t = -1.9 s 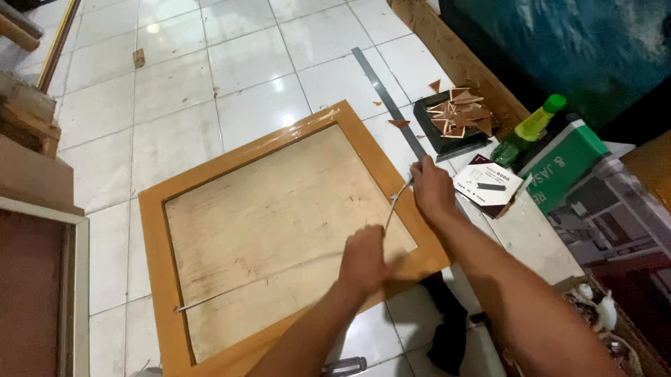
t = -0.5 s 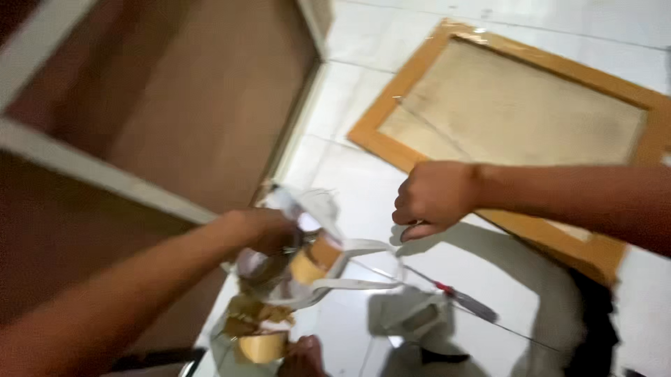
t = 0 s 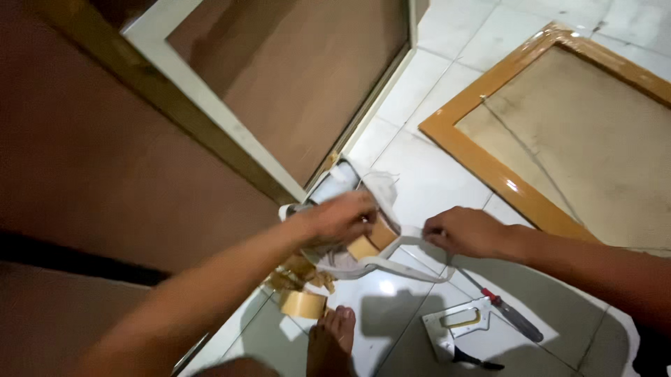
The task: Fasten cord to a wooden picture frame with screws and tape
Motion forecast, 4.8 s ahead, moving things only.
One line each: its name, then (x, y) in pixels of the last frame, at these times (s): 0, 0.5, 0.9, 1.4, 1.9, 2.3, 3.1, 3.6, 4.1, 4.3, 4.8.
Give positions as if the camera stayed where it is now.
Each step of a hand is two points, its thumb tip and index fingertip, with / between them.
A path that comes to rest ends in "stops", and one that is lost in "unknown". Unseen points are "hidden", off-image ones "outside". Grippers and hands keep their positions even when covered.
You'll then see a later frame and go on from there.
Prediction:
brown tape roll: hidden hidden (405, 166) (471, 146) (492, 163) (502, 155) (468, 183) (460, 183) (465, 182) (462, 184) (456, 185)
white tote bag with supplies: (346, 230) (351, 223) (359, 234) stops
left hand: (367, 225)/(370, 218) (328, 223)/(319, 223) (398, 165)/(400, 170) (453, 129)/(440, 140) (468, 136)/(493, 141) (494, 165)/(483, 167) (464, 137)/(474, 163) (458, 133)/(467, 169) (466, 127)/(470, 167) (461, 128)/(467, 166) (457, 132)/(461, 170)
right hand: (432, 240)/(430, 241) (455, 204)/(456, 207) (418, 172)/(421, 134) (480, 169)/(488, 130) (485, 197)/(502, 132) (483, 185)/(516, 131) (485, 216)/(506, 185) (472, 206)/(500, 185) (473, 199)/(499, 180) (472, 199)/(501, 186) (480, 199)/(492, 166)

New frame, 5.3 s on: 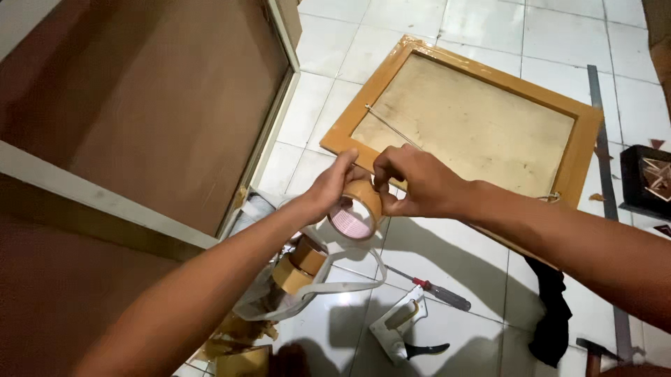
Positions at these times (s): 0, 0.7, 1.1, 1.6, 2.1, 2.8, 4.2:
brown tape roll: (355, 209) (451, 216) (529, 241) (528, 276) (513, 264) (381, 254) (324, 189)
black cloth: (549, 312) (549, 312) (549, 312) (574, 316) outside outside outside
white tote bag with supplies: (281, 270) (281, 270) (281, 270) (281, 270) (281, 270) (281, 270) (287, 256)
left hand: (354, 149)/(373, 181) (454, 214)/(458, 190) (568, 237)/(571, 205) (570, 268)/(575, 256) (545, 257)/(545, 243) (393, 251)/(401, 235) (340, 174)/(347, 153)
right hand: (382, 195)/(376, 181) (467, 195)/(466, 202) (590, 217)/(591, 220) (561, 321)/(586, 302) outside/(653, 367) (422, 298)/(409, 282) (369, 272)/(338, 248)

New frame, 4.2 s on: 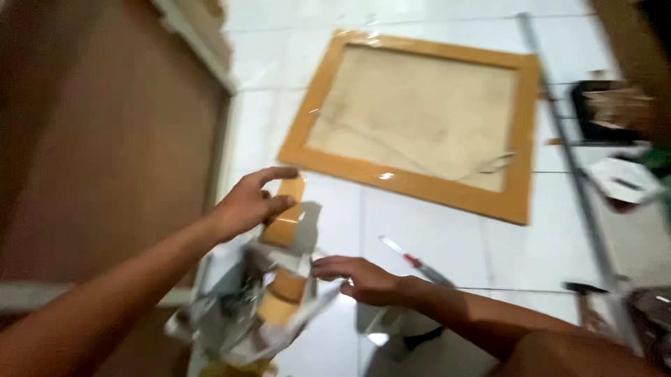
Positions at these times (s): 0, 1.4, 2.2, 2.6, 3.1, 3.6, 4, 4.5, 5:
brown tape roll: (283, 218) (469, 228) (428, 188) (427, 191) (423, 204) (421, 216) (439, 239) (459, 243) (472, 250)
red and grey screwdriver: (419, 266) (419, 266) (478, 240) (521, 208) (488, 194) (472, 200) (486, 268) (508, 291) hidden
white tote bag with supplies: (255, 304) (363, 254) (363, 254) (363, 254) (363, 254) (363, 254) (363, 254) hidden hidden
small piece of brown tape: hidden hidden hidden hidden hidden hidden (467, 193) (497, 203) (537, 143)
left hand: (293, 200)/(296, 175) (495, 225)/(505, 204) (446, 174)/(450, 154) (443, 188)/(450, 161) (446, 194)/(462, 168) (451, 205)/(468, 183) (471, 220)/(480, 173) (481, 240)/(498, 191) (521, 170)/(510, 155)
right hand: (351, 281)/(316, 267) (518, 315)/(516, 299) (489, 267)/(474, 247) (512, 221)/(514, 204) (499, 215)/(484, 192) (476, 220)/(462, 207) (487, 269)/(473, 258) (505, 196)/(498, 196) (540, 138)/(540, 142)

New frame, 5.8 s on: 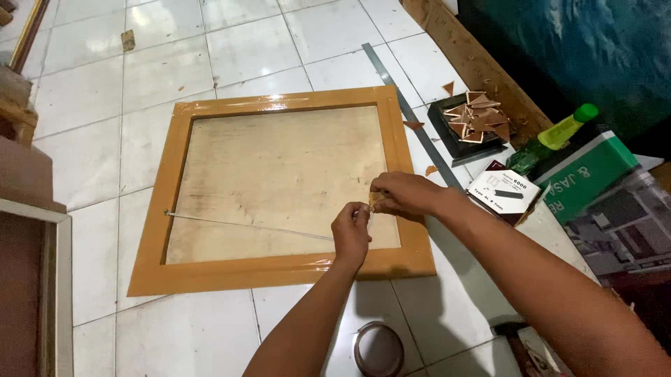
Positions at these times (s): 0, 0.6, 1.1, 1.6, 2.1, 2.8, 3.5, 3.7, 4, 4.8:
right hand: (375, 207)/(377, 196) (387, 208)/(367, 186) (383, 203)/(370, 184) (384, 199)/(371, 176) (380, 199)/(374, 179) (381, 207)/(377, 201) (383, 205)/(385, 207) (383, 204)/(383, 205) (378, 194)/(373, 189) (376, 213)/(382, 211)

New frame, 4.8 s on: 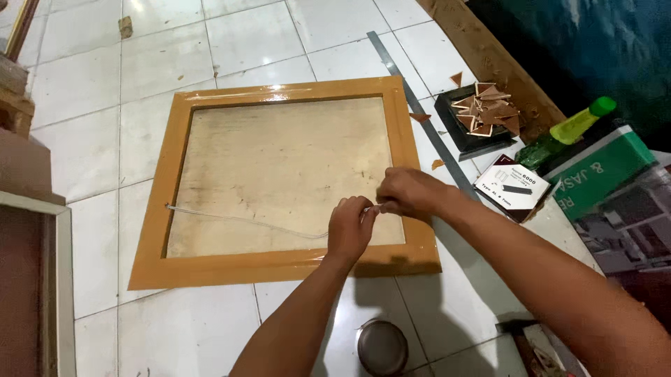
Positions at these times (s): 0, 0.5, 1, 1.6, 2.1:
wooden picture frame with ship painting: (285, 176) (282, 183) (257, 152) (258, 143) (280, 200)
white hanging cord: (278, 227) (293, 262) (131, 198) hidden hidden
left hand: (376, 207)/(370, 210) (284, 315)/(287, 270) (247, 224)/(250, 203) unknown
right hand: (382, 208)/(388, 206) (392, 228)/(390, 204) (532, 183)/(510, 156) (525, 87)/(505, 93) (506, 114)/(485, 148)

